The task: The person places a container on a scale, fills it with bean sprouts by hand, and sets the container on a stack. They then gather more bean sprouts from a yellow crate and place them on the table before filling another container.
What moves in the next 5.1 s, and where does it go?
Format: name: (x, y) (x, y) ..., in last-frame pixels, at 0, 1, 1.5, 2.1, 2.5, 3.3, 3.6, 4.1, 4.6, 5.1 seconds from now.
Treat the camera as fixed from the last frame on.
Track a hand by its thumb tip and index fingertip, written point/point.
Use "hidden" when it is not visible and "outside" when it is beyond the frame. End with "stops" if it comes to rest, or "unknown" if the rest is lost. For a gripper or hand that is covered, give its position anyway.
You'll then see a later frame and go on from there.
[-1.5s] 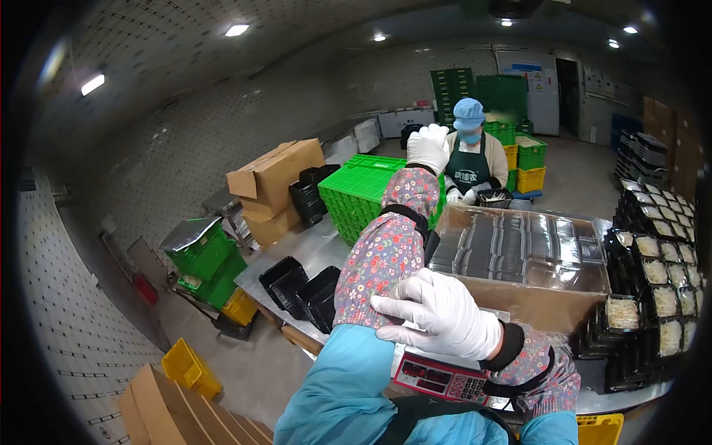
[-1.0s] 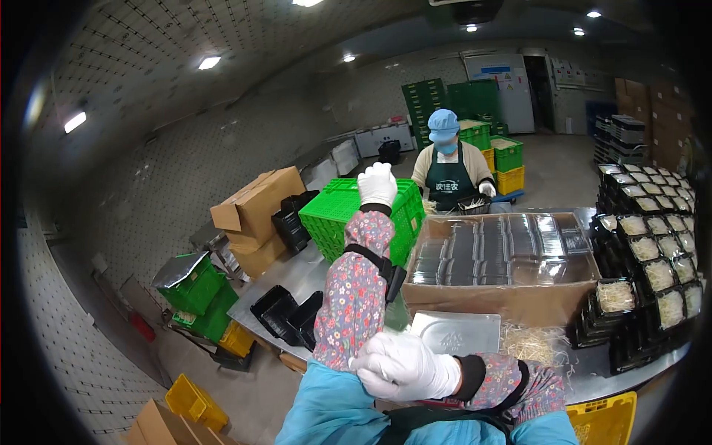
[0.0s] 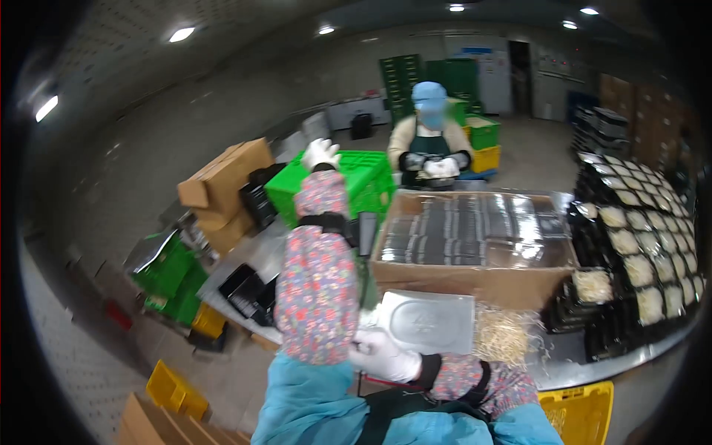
black plastic tray: (268, 300) (268, 300) (268, 300) (268, 300) (268, 300) (268, 300) (268, 300) (281, 294) (284, 257) (525, 314)
left hand: (318, 138)/(324, 134) (331, 127)/(334, 126) (367, 221)/(365, 222) (395, 259)/(397, 256) (525, 350)/(526, 336) (528, 425)/(520, 417) (486, 387)/(481, 385) (283, 305)/(279, 298) (289, 278)/(284, 277) (512, 327)/(517, 324)
right hand: (347, 354)/(341, 346) (361, 391)/(364, 382) (322, 373)/(308, 357) (455, 202)/(450, 207) (540, 207)/(540, 211) (621, 206)/(617, 206) (635, 191)/(634, 201) (527, 316)/(523, 318) (487, 368)/(480, 367) (481, 439)/(478, 435)

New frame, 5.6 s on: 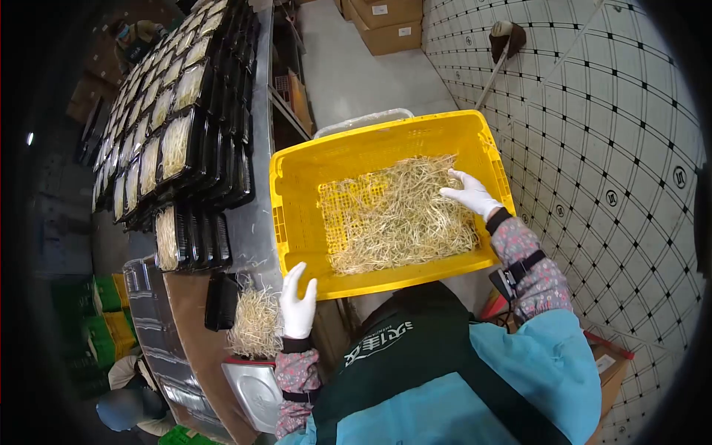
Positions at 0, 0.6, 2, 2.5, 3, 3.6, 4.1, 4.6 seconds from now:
large heap of bean sprouts: (403, 217) (401, 198) (387, 185) (390, 208) (397, 199) (398, 197) (395, 205) (389, 186)
left hand: (312, 282)/(303, 266) (342, 246)/(329, 235) (352, 216)/(341, 210) (394, 246)/(374, 257) (414, 215)/(415, 221) (382, 246)/(379, 239) (395, 233)/(387, 241) (412, 215)/(413, 207)
right hand: (442, 192)/(452, 171) (401, 198)/(400, 175) (385, 179)/(373, 168) (414, 186)/(419, 159) (424, 209)/(434, 194) (442, 217)/(445, 210) (396, 218)/(404, 199) (418, 200)/(410, 184)

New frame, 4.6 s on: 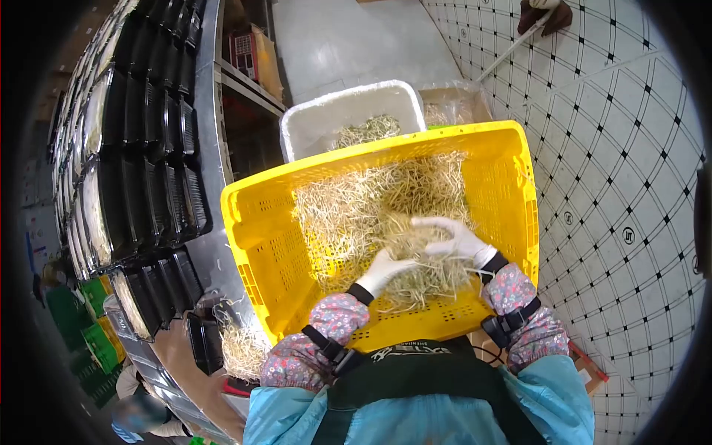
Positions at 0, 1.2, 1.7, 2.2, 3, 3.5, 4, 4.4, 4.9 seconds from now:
left hand: (415, 261)/(415, 243) (348, 255)/(337, 235) (328, 258)/(322, 241) (315, 256)/(320, 250) (331, 206)/(330, 206) (324, 245)/(326, 246) (344, 239)/(344, 232) (326, 245)/(320, 229) (342, 204)/(317, 194)
right hand: (426, 251)/(415, 223) (451, 227)/(450, 191) (431, 232)/(424, 203) (414, 226)/(407, 204) (333, 220)/(345, 206) (356, 204)/(364, 176) (349, 235)/(357, 210) (394, 222)/(392, 203) (376, 202)/(380, 181)

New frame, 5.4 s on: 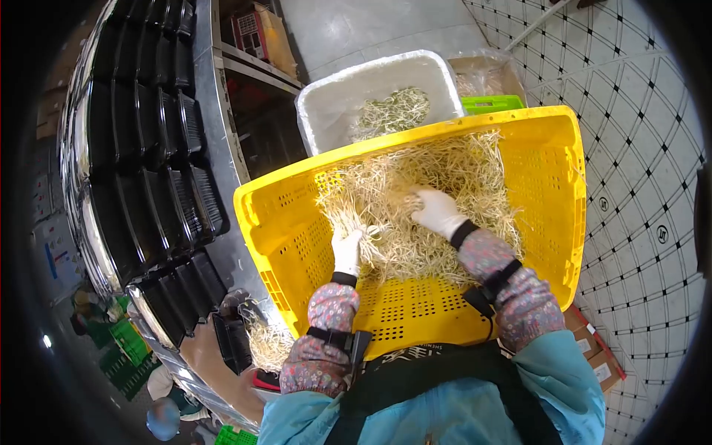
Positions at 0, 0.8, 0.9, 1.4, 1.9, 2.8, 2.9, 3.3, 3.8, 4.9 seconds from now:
black plastic tray: (231, 342) (231, 342) (231, 342) (231, 342) (231, 342) (231, 342) (231, 342) (231, 342) (244, 366) outside
large heap of bean sprouts: (418, 208) (421, 201) (419, 201) (424, 203) (416, 208) (389, 224) stops
handful of bean sprouts: hidden hidden hidden hidden hidden hidden hidden (377, 208) (399, 243) outside
left hand: (361, 231)/(343, 215) (372, 218)/(373, 211) (373, 234)/(380, 226) (381, 231)/(378, 189) (366, 253)/(357, 238) (291, 331)/(279, 317) (271, 347)/(253, 337) (231, 383)/(232, 380) (244, 388)/(243, 388) outside
right hand: (412, 217)/(411, 192) (374, 203)/(379, 183) (374, 207)/(373, 185) (413, 226)/(396, 182) (438, 185)/(444, 167) (393, 244)/(377, 198) (397, 224)/(397, 202) (405, 220)/(395, 176) (426, 245)/(406, 217) outside

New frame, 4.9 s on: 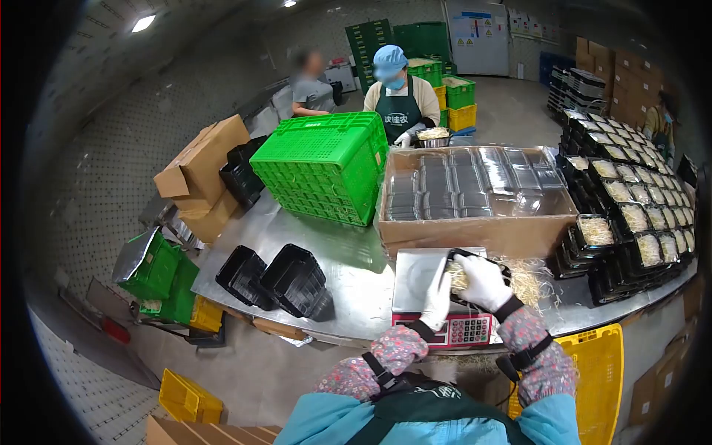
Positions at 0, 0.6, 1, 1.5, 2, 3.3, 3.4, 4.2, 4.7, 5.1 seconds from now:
black plastic tray: (476, 279) (450, 271) (453, 265) stops
small pile of bean sprouts: (525, 284) (525, 284) (525, 284) (525, 284) (525, 284) (507, 280) (505, 280) (526, 287) (532, 285) (524, 293)
left hand: (448, 275)/(445, 261) (442, 278)/(442, 259) (445, 272)/(440, 249) (453, 273)/(455, 255) (425, 262)/(422, 239) (507, 274)/(508, 243) (509, 279)/(510, 246) (530, 292)/(529, 267) (518, 280)/(520, 275) (522, 292)/(530, 273)
right hand: (460, 285)/(458, 256) (457, 281)/(455, 254) (480, 271)/(478, 238) (478, 262)/(480, 262) (473, 241)/(473, 238) (506, 306)/(526, 267) (510, 305)/(525, 265) (540, 296)/(547, 271) (561, 285)/(563, 275) (543, 290)/(551, 265)

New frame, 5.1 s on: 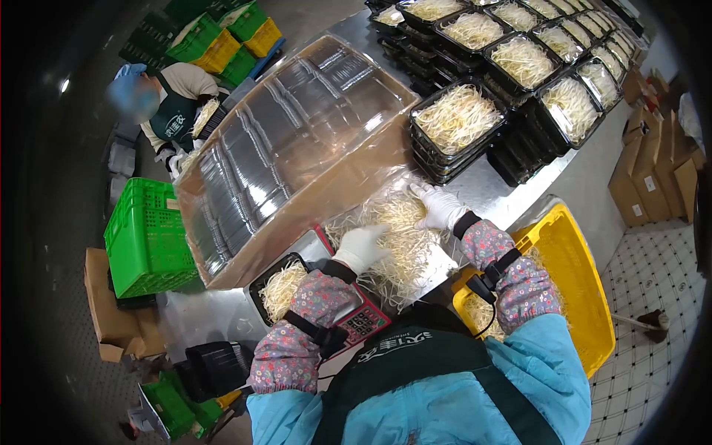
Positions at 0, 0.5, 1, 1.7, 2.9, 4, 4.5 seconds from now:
small pile of bean sprouts: (400, 236) (407, 235) (403, 235) (378, 248) (375, 258) (378, 244) (354, 308)
small bunch of bean sprouts: hidden hidden hidden hidden hidden (383, 227) (260, 291)
left hand: (386, 261)/(387, 224) (394, 234)/(391, 212) (381, 244)/(389, 223) (369, 296)/(368, 278) (306, 367)/(303, 352) (258, 364)/(250, 352) (242, 321)/(234, 305)
right hand: (419, 228)/(415, 185) (432, 223)/(424, 206) (426, 209)/(427, 192) (398, 241)/(397, 200) (393, 232)/(389, 201) (389, 241)/(388, 225) (281, 293)/(263, 284)

